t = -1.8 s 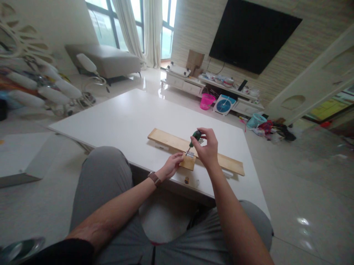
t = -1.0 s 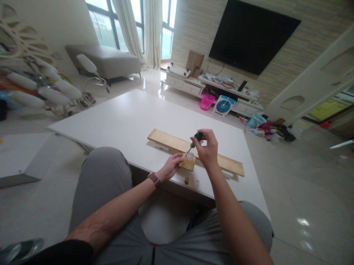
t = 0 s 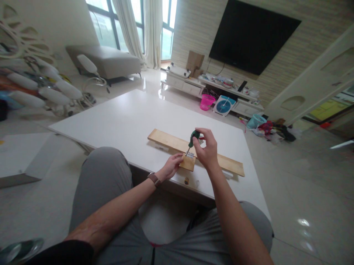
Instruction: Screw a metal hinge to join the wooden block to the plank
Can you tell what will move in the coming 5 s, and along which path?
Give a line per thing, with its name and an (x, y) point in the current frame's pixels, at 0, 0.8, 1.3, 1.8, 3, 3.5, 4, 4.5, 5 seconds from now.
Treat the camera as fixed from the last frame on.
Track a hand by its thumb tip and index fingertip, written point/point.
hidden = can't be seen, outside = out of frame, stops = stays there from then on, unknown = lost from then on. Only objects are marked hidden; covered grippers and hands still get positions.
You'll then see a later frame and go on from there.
green-handled screwdriver: (192, 141) (193, 142) (205, 139) (212, 139) hidden hidden hidden (199, 169) (209, 163)
left hand: (185, 159)/(184, 156) (185, 159)/(185, 156) (185, 161)/(184, 156) (183, 162)/(181, 157) (178, 181)/(176, 182) (179, 180)/(180, 182) (183, 149)/(191, 141) (180, 132)/(195, 139) (186, 160)/(199, 144)
right hand: (195, 138)/(194, 131) (194, 139)/(196, 133) (209, 134)/(214, 128) (217, 133)/(223, 126) (191, 175)/(187, 178) (198, 179)/(190, 174) (204, 177)/(194, 174) (196, 173)/(186, 155) (215, 153)/(217, 136)

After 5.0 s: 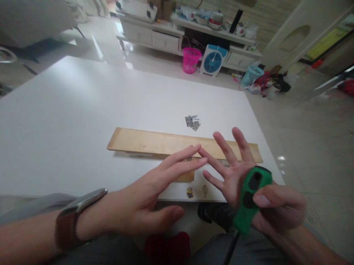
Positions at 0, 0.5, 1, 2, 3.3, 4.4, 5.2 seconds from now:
green-handled screwdriver: (245, 213) (233, 225) (233, 225) (233, 224) (228, 229) (228, 224) (229, 222)
left hand: (187, 214)/(207, 161) (180, 225)/(216, 194) (184, 230)/(218, 191) (181, 228)/(216, 192) (181, 225)/(213, 186) (182, 225)/(214, 189) (181, 221)/(213, 188)
right hand: (255, 184)/(239, 129) (233, 193)/(219, 136) (225, 189)/(221, 132) (229, 189)/(224, 133) (230, 192)/(219, 134) (224, 192)/(221, 136) (219, 184)/(221, 134)

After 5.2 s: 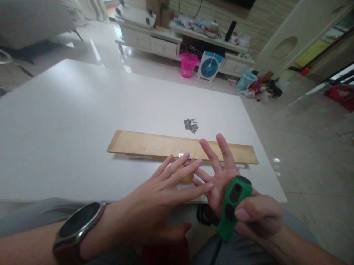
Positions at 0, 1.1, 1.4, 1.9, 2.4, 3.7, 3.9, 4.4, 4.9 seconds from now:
green-handled screwdriver: (229, 218) (230, 217) (230, 216) (229, 217) (229, 217) (231, 211) (233, 215) (232, 214) (230, 212)
left hand: (183, 221)/(213, 187) (183, 223)/(214, 189) (183, 223)/(212, 190) (182, 218)/(211, 190) (182, 219)/(212, 190) (180, 177)/(191, 154) (185, 175)/(189, 163) (178, 161)/(192, 164) (164, 142)/(192, 141)
right hand: (219, 183)/(220, 136) (224, 185)/(222, 134) (232, 198)/(219, 135) (234, 196)/(220, 134) (226, 194)/(220, 138) (241, 195)/(222, 132) (236, 195)/(220, 134) (244, 198)/(226, 131) (242, 196)/(223, 131)

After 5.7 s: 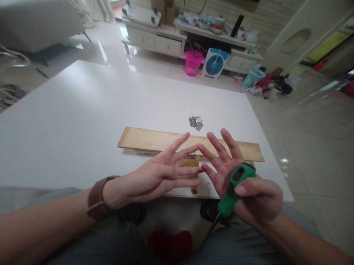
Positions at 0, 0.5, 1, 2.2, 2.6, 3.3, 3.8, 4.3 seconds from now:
left hand: (190, 174)/(193, 131) (187, 173)/(191, 131) (186, 174)/(190, 131) (187, 176)/(191, 133) (188, 175)/(192, 134) (186, 172)/(189, 133) (185, 174)/(189, 134) (182, 176)/(189, 132)
right hand: (239, 189)/(225, 125) (241, 192)/(224, 126) (241, 191)/(225, 128) (239, 194)/(222, 132) (238, 194)/(221, 133) (241, 192)/(223, 134) (243, 194)/(222, 137) (242, 196)/(223, 138)

